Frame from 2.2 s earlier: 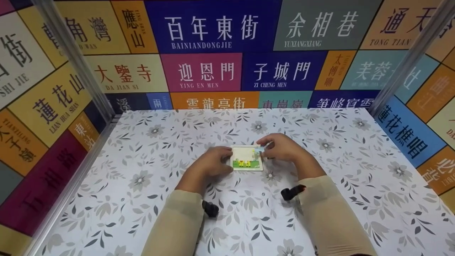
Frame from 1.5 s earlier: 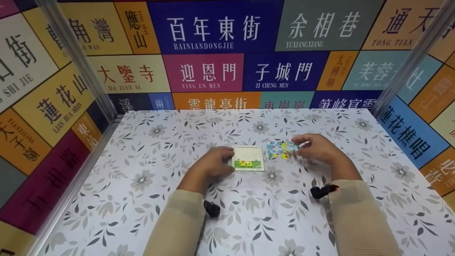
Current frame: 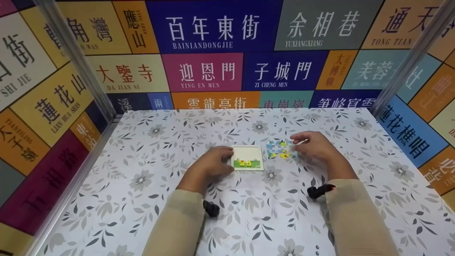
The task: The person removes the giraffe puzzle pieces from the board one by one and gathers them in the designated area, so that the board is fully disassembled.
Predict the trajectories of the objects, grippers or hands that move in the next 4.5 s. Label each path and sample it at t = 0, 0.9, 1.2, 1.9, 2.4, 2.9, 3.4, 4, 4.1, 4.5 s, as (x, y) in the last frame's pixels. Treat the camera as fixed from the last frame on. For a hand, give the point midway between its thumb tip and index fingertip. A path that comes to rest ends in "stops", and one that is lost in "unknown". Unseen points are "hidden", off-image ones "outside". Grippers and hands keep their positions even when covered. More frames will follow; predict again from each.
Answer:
green corner puzzle piece with yellow tab: (237, 164) (237, 164) (237, 164) (237, 164) (237, 163) (237, 163) (247, 156) (271, 155) (273, 158) (273, 162)
right hand: (295, 141) (244, 147) (239, 150) (243, 161) (244, 162) (245, 160) (253, 151) (278, 152) (279, 154) (280, 158)

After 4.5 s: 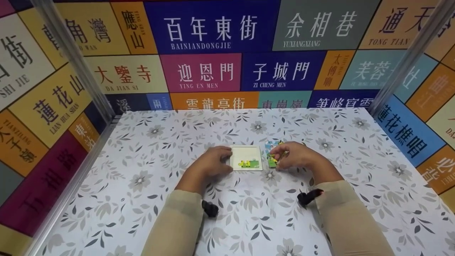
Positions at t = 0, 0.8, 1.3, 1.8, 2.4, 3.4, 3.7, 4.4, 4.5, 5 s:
yellow and green giraffe legs puzzle piece: (245, 164) (245, 164) (245, 164) (245, 164) (243, 164) (244, 164) (244, 164) (246, 161) (249, 160) (278, 154)
right hand: (278, 158) (276, 156) (260, 153) (247, 153) (249, 160) (250, 162) (250, 162) (251, 158) (254, 156) (283, 149)

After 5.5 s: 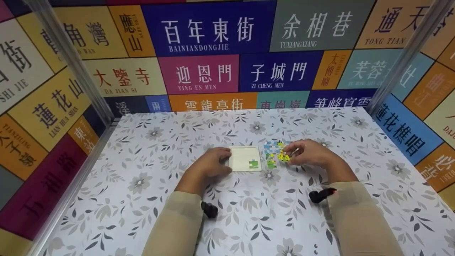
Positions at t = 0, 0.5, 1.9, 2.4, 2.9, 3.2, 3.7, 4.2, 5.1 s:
green corner puzzle piece: (254, 164) (254, 164) (254, 164) (254, 164) (253, 164) (253, 164) (253, 164) (253, 164) (276, 155)
right hand: (289, 154) (289, 159) (254, 147) (253, 151) (257, 159) (258, 159) (259, 161) (259, 161) (283, 152)

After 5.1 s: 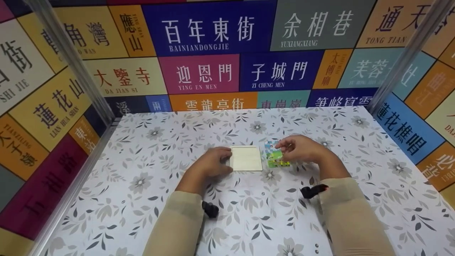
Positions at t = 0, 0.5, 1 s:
green corner puzzle piece: (277, 155) (296, 160) (296, 162)
right hand: (284, 151) (302, 155) (301, 158)

